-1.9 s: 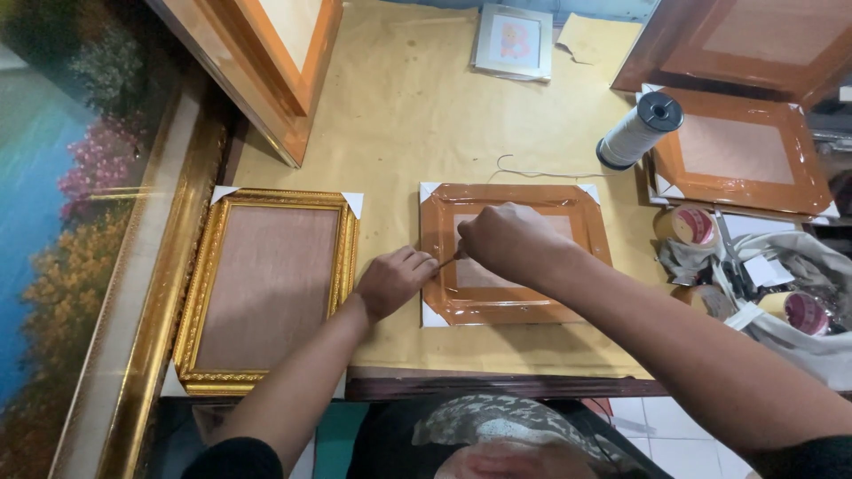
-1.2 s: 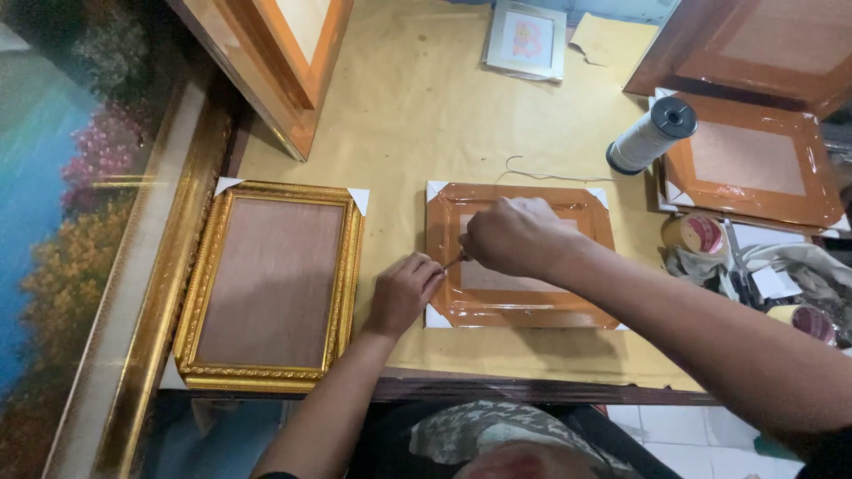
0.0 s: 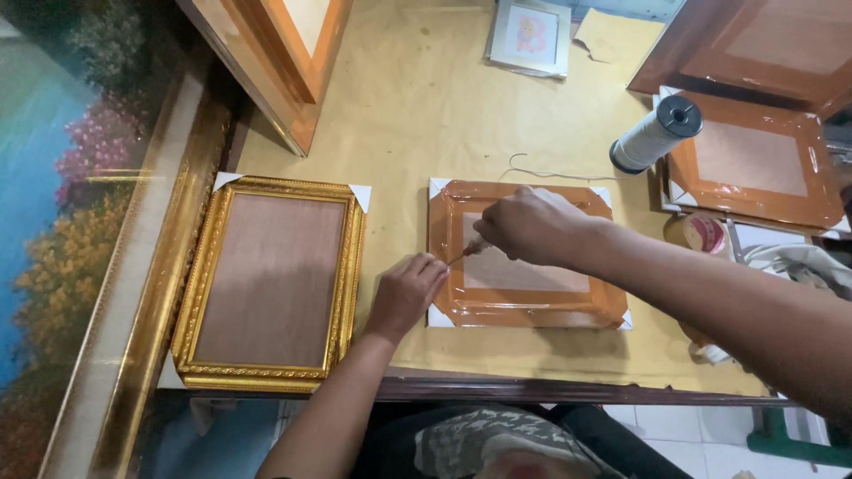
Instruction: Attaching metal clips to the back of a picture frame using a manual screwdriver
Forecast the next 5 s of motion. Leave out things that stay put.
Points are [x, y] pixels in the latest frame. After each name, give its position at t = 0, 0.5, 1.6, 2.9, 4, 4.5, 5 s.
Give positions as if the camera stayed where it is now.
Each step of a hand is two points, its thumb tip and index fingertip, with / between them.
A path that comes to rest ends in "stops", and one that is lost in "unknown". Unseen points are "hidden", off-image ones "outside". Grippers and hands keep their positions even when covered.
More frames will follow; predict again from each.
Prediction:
right hand: [488, 233]/[501, 248] [480, 234]/[486, 234] [495, 250]/[482, 240] [476, 233]/[481, 240] [487, 251]/[476, 253] [497, 241]/[482, 245] [470, 242]/[495, 232]

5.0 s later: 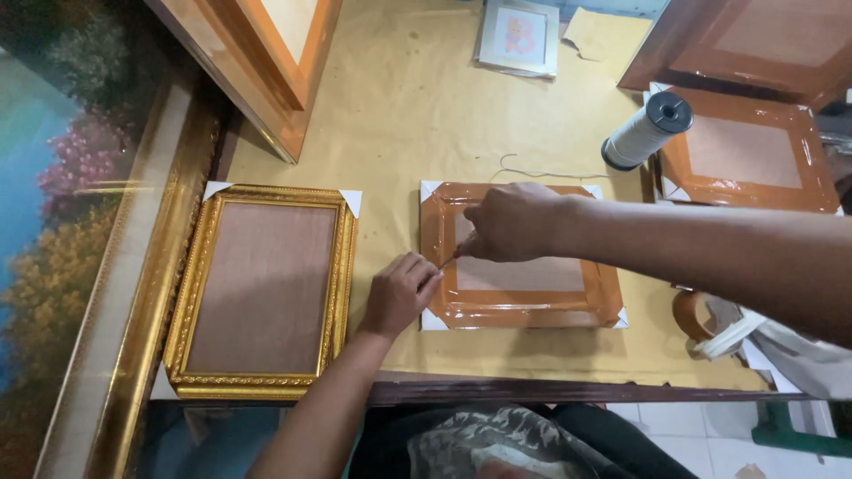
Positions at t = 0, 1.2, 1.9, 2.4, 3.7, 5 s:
right hand: [461, 245]/[487, 235] [471, 244]/[462, 242] [463, 244]/[466, 254] [457, 238]/[464, 248] [469, 223]/[471, 230] [462, 234]/[460, 237]

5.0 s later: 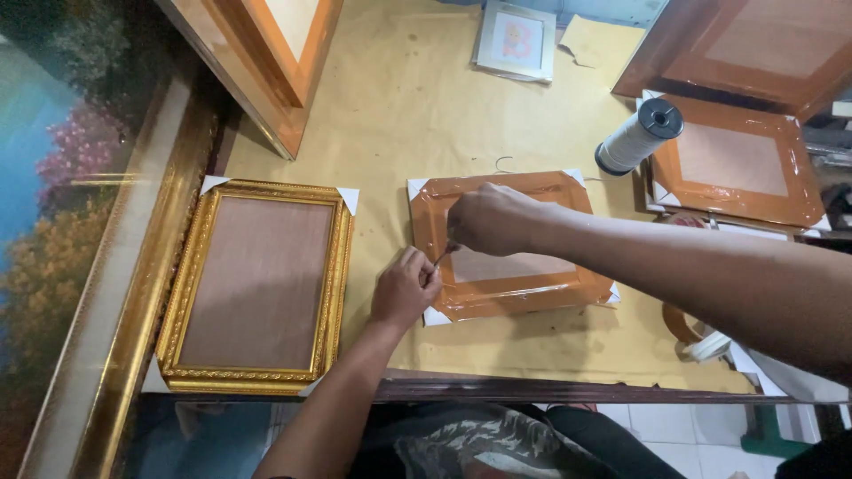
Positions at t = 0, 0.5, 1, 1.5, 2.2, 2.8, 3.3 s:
red-handled screwdriver: [450, 247] [445, 253] [445, 255] [449, 256] [447, 249] [440, 247] [480, 282]
right hand: [456, 231]/[454, 235] [453, 248]/[450, 250] [476, 240]/[458, 248] [456, 246]/[453, 246] [451, 236]/[449, 229] [444, 245]/[429, 244] [506, 284]/[504, 307]

